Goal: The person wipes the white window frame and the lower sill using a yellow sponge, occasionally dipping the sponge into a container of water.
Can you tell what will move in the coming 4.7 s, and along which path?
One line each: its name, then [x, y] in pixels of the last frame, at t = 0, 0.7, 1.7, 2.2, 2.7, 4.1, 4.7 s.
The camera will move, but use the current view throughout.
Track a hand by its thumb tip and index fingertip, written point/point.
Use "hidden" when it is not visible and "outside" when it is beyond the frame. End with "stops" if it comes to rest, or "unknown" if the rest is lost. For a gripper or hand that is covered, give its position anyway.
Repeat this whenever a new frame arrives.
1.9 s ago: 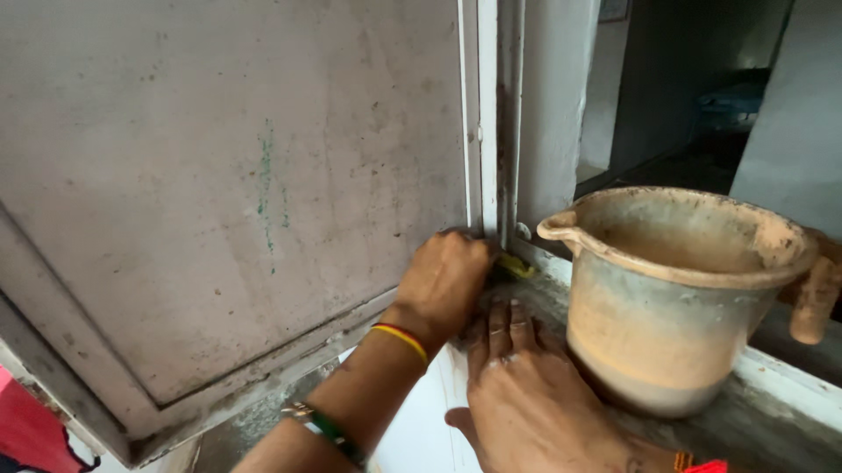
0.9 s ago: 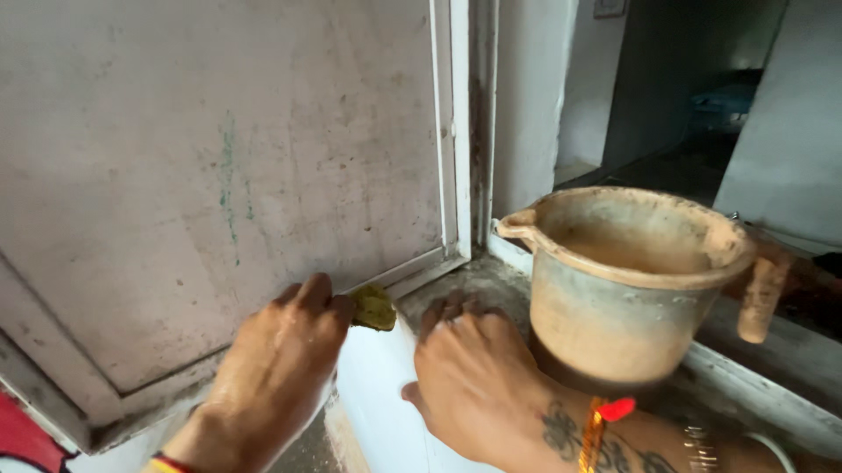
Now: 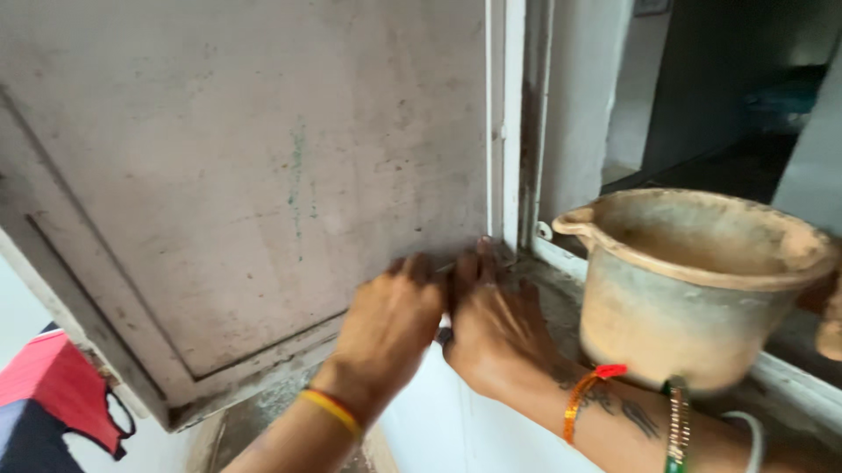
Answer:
yellow-green sponge: hidden [294, 129] [286, 298] [360, 292] [308, 306] [282, 331] [309, 319]
left hand: [423, 304]/[437, 284] [196, 90]/outside unknown
right hand: [458, 327]/[468, 250] [314, 141]/[330, 100] [285, 311]/[288, 280] [355, 311]/[345, 309] [316, 324]/[294, 319] [281, 329]/[290, 318] [329, 308]/[312, 316]

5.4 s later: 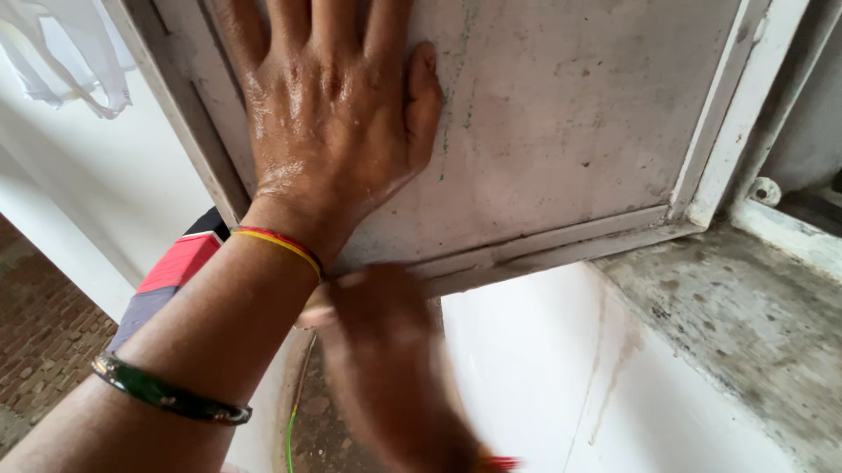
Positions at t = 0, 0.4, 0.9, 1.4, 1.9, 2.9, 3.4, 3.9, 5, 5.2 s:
yellow-green sponge: [413, 280] [362, 291] [488, 270] [614, 222] [644, 235] [592, 226] [565, 221] hidden [616, 203] [606, 203]
left hand: [392, 63]/outside [405, 73]/outside [398, 72]/outside [386, 76]/outside [402, 78]/outside [554, 235]/[564, 182] [527, 236]/[572, 211] [607, 217]/[596, 223] [568, 221]/[585, 223] [663, 216]/[661, 214]
right hand: [347, 301]/[341, 296] [373, 283]/[367, 289] [474, 272]/[481, 267] [619, 225]/[620, 217] [658, 193]/[676, 200] [613, 204]/[612, 203] [619, 289]/[652, 240] [630, 310]/[678, 250] [624, 316]/[676, 232] [619, 320]/[672, 250]

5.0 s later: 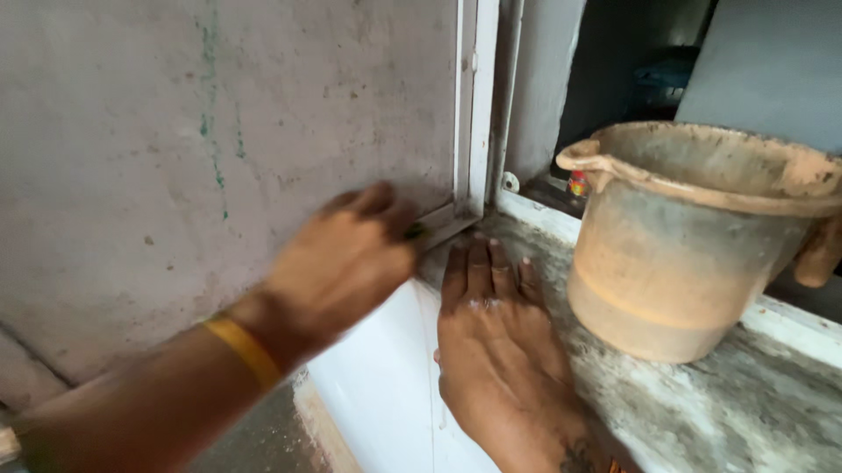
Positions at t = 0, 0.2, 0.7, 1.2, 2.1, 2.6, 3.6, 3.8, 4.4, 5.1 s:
yellow-green sponge: [412, 233] [403, 234] [378, 239] [371, 259] hidden hidden hidden hidden [492, 207] [398, 245]
left hand: [371, 260]/[387, 258] [454, 238]/[452, 236] [334, 293]/[352, 266] [326, 276]/[331, 277] [816, 130]/[832, 127] outside [439, 86]/[406, 69] [443, 97]/[501, 96] [495, 179]/[499, 165] [331, 260]/[391, 235]
right hand: [445, 346]/[469, 252] [442, 353]/[469, 270] [440, 346]/[459, 249] [415, 368]/[456, 256] [789, 111]/[715, 88] outside/[746, 99] [768, 64]/[715, 97] [764, 82]/[709, 110] [731, 100]/[693, 122] [463, 273]/[472, 264]

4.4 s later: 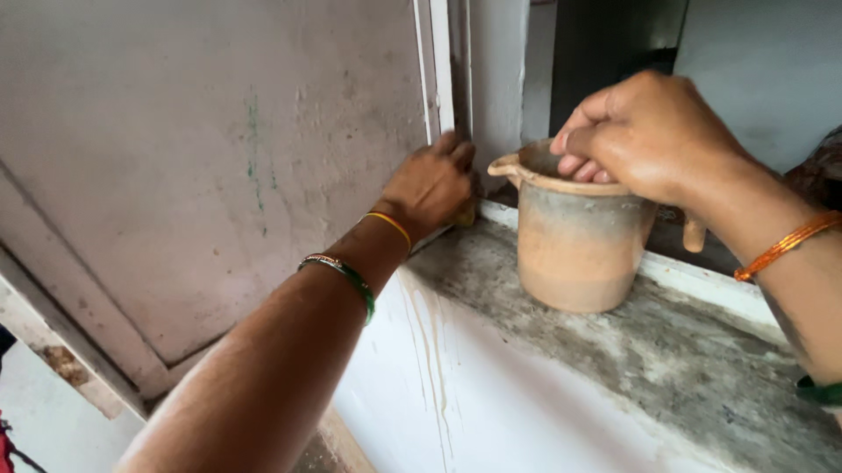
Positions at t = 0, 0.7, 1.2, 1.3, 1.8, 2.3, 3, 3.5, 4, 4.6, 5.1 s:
yellow-green sponge: [463, 210] [398, 239] [388, 244] [337, 268] [368, 234] [400, 199] [370, 259] [294, 285] [353, 144] [413, 61] [430, 127]
left hand: [464, 191]/[467, 181] [354, 250]/[393, 232] [341, 263]/[374, 246] [290, 283]/[330, 264] [417, 229]/[415, 225] [332, 188]/[367, 147] [248, 122]/[231, 48] [239, 123]/[233, 43] [230, 121]/[234, 53] [390, 69]/[429, 21] [408, 129]/[422, 125]
right hand: [576, 141]/[564, 152] [444, 257]/[452, 251] [436, 255]/[455, 225] [434, 250]/[452, 218] [439, 262]/[455, 219] [399, 223]/[408, 183] [395, 256]/[386, 253] [342, 251]/[323, 252] [310, 172]/[382, 121] [389, 250]/[412, 236] [452, 268]/[462, 272]

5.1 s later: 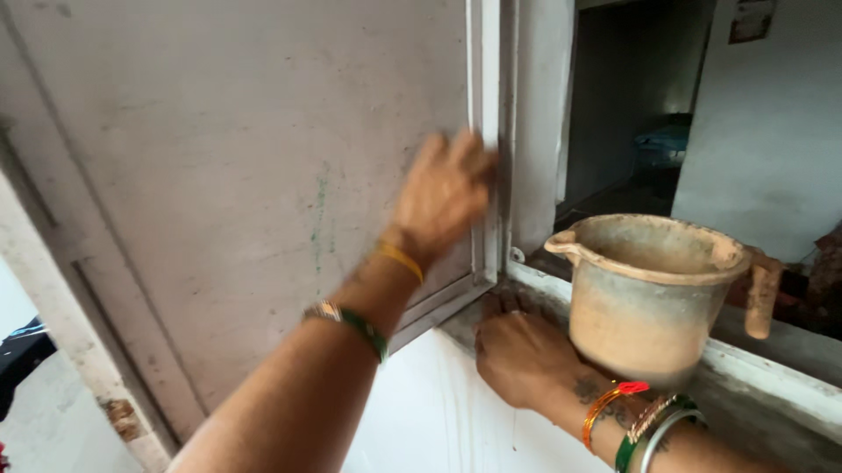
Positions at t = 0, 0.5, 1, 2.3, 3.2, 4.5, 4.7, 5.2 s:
yellow-green sponge: [471, 204] [481, 252] [438, 97] [315, 126] [369, 130] [252, 80] outside [192, 366]
left hand: [449, 205]/[461, 201] [445, 286]/[452, 277] [434, 155]/[487, 109] [300, 178]/[329, 118] [395, 196]/[424, 134] outside outside outside
right hand: [493, 342]/[500, 346] [465, 333]/[493, 325] [455, 345]/[488, 292] [452, 390]/[458, 295] [426, 397]/[431, 291] [186, 135]/[197, 26] [98, 45]/outside [184, 411]/[138, 398]

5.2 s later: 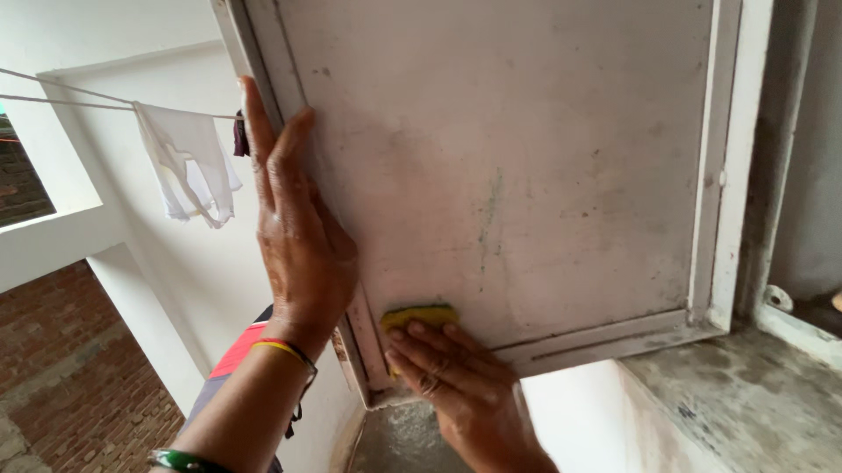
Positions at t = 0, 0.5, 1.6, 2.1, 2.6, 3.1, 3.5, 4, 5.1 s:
yellow-green sponge: [418, 326] [396, 281] outside [483, 13] outside outside hidden hidden hidden
left hand: [301, 186]/[301, 114] [307, 191]/[320, 119] [343, 217]/[344, 100] [602, 111]/outside [534, 9]/outside outside outside outside outside
right hand: [409, 355]/[387, 335] [398, 322]/[360, 304] [479, 41]/outside outside [580, 92]/outside [579, 122]/[653, 12] [561, 145]/[640, 32] [586, 127]/[668, 11] [575, 145]/[636, 56]

